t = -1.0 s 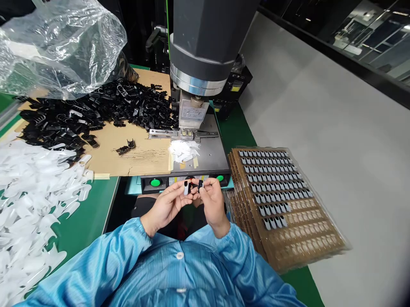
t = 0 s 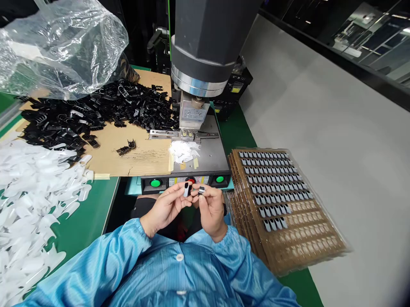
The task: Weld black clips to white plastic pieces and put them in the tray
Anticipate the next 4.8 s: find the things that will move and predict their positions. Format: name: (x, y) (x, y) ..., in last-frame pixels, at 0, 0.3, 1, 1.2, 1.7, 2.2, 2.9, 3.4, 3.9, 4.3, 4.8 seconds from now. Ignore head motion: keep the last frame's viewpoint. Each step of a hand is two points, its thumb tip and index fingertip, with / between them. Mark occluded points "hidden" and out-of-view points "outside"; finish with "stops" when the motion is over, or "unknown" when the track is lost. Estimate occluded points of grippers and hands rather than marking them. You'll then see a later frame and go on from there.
black and white welded clip: (187, 189) (187, 190) (187, 190) (187, 191) (187, 191) (185, 191) (184, 191) (184, 191) (187, 190) (211, 150) (213, 143)
black and white welded clip: (201, 191) (201, 194) (200, 197) (199, 200) (200, 200) (200, 199) (200, 201) (200, 201) (198, 195) (196, 187) (195, 178)
left hand: (185, 188)/(190, 183) (185, 188)/(191, 183) (186, 189)/(191, 185) (185, 190)/(191, 185) (185, 190)/(192, 185) (186, 190)/(192, 186) (185, 190)/(192, 185) (185, 189)/(192, 185) (187, 188)/(188, 185) (192, 189)/(192, 190) (194, 186)/(191, 176)
right hand: (201, 198)/(202, 195) (198, 202)/(200, 201) (197, 205)/(198, 205) (195, 207)/(196, 208) (197, 208)/(197, 210) (200, 207)/(199, 208) (200, 209)/(198, 210) (199, 209)/(199, 210) (192, 197)/(194, 187) (211, 155)/(213, 152) (196, 179)/(194, 171)

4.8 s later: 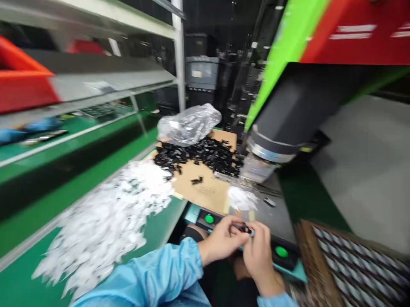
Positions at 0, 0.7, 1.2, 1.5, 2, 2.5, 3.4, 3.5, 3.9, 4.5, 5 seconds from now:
black and white welded clip: (246, 229) outside hidden hidden hidden hidden hidden hidden hidden hidden hidden
black plastic clip: (201, 179) (201, 179) (201, 179) (201, 179) (201, 179) (201, 179) (201, 179) (201, 179) (201, 179) (198, 177) (224, 182)
left hand: (248, 237)/(242, 225) (11, 45)/outside (204, 192)/(210, 187) (231, 210)/(235, 206) (231, 208)/(233, 207) (234, 211)/(236, 206) (241, 188)/(245, 187) (243, 192)/(248, 185) (238, 194)/(244, 186) (191, 184)/(197, 178) (199, 186)/(199, 180)
right hand: (246, 232)/(245, 222) (239, 219)/(240, 211) (251, 213)/(252, 206) (250, 212)/(251, 204) (255, 207)/(253, 206) (257, 209)/(253, 202) (247, 192)/(244, 182) (246, 193)/(244, 182) (247, 194)/(244, 183) (200, 183)/(198, 175) (226, 187)/(222, 181)

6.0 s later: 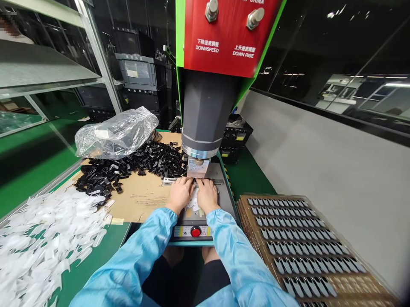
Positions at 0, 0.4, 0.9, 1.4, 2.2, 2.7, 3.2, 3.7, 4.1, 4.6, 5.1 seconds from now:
black plastic clip: hidden hidden hidden hidden hidden hidden (189, 183) (191, 219) (191, 221) (189, 222) (186, 227)
black plastic clip: hidden hidden hidden hidden hidden hidden (200, 183) (196, 219) (197, 221) (197, 222) (199, 227)
left hand: (193, 185)/(193, 179) (193, 189)/(193, 177) (165, 224)/(168, 199) (159, 229)/(167, 203) (173, 207)/(172, 192) (194, 185)/(192, 173) (193, 188)/(192, 184) (192, 226)/(191, 217) (193, 229)/(192, 220) (191, 227)/(190, 221) (187, 223)/(192, 220)
right hand: (201, 190)/(196, 179) (200, 190)/(196, 179) (225, 224)/(222, 209) (229, 230)/(223, 213) (217, 208)/(216, 197) (197, 184)/(202, 176) (199, 189)/(199, 183) (194, 226)/(196, 215) (195, 228)/(197, 217) (197, 225)/(200, 218) (200, 226)/(199, 217)

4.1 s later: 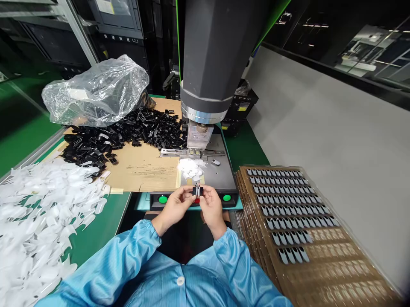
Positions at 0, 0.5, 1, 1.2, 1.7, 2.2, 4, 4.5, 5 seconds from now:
black plastic clip: (195, 190) (193, 192) (190, 197) (186, 199) (188, 203) (189, 206) (207, 230) (329, 266) hidden
black plastic clip: (201, 190) (200, 191) (203, 196) (199, 197) (198, 205) (199, 206) (212, 237) (333, 271) hidden
left hand: (196, 197)/(196, 189) (196, 195)/(194, 190) (191, 192)/(195, 189) (198, 199)/(197, 193) (199, 204)/(200, 202) (198, 206)/(202, 205) (200, 225)/(209, 219) (198, 221)/(204, 215) (199, 223)/(204, 217)
right hand: (199, 196)/(201, 187) (201, 194)/(203, 188) (203, 195)/(202, 186) (200, 197)/(201, 190) (201, 196)/(202, 200) (201, 197)/(202, 201) (204, 234)/(201, 229) (310, 254)/(311, 248) (316, 263)/(322, 263)

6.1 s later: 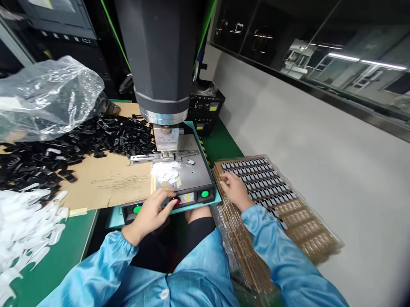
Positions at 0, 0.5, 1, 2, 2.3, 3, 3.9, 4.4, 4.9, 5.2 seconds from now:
flat white plastic piece: hidden hidden (162, 179) (156, 154) hidden hidden hidden hidden hidden hidden
flat white plastic piece: hidden hidden (178, 176) (181, 155) hidden hidden hidden hidden hidden hidden
left hand: (174, 201)/(176, 196) (162, 183)/(164, 179) (164, 185)/(164, 182) (155, 156)/(156, 155) (163, 155)/(164, 154) (161, 156)/(165, 153) (169, 161)/(172, 152) (84, 148)/(71, 141) (85, 155)/(70, 157) (114, 154)/(104, 153)
right hand: (224, 183)/(221, 177) (177, 179)/(172, 175) (179, 177)/(179, 176) (181, 155)/(178, 153) (174, 156)/(170, 155) (173, 161)/(168, 152) stops

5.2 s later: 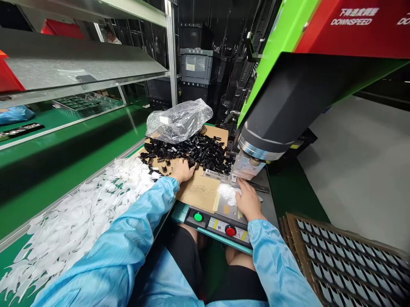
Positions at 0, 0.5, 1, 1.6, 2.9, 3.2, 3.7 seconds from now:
black plastic clip: hidden hidden hidden hidden (207, 195) (212, 199) (217, 194)
black plastic clip: hidden hidden hidden hidden (233, 199) (259, 209) hidden
left hand: (194, 167)/(188, 163) (172, 180)/(172, 177) (164, 186)/(163, 183) (192, 182)/(193, 175) (205, 197)/(206, 197) (212, 201)/(211, 201) (216, 198)/(216, 195)
right hand: (239, 192)/(237, 180) (238, 192)/(237, 179) (238, 191)/(237, 179) (238, 192)/(237, 180) (234, 203)/(232, 195) (260, 214)/(255, 204) (259, 227)/(253, 214)

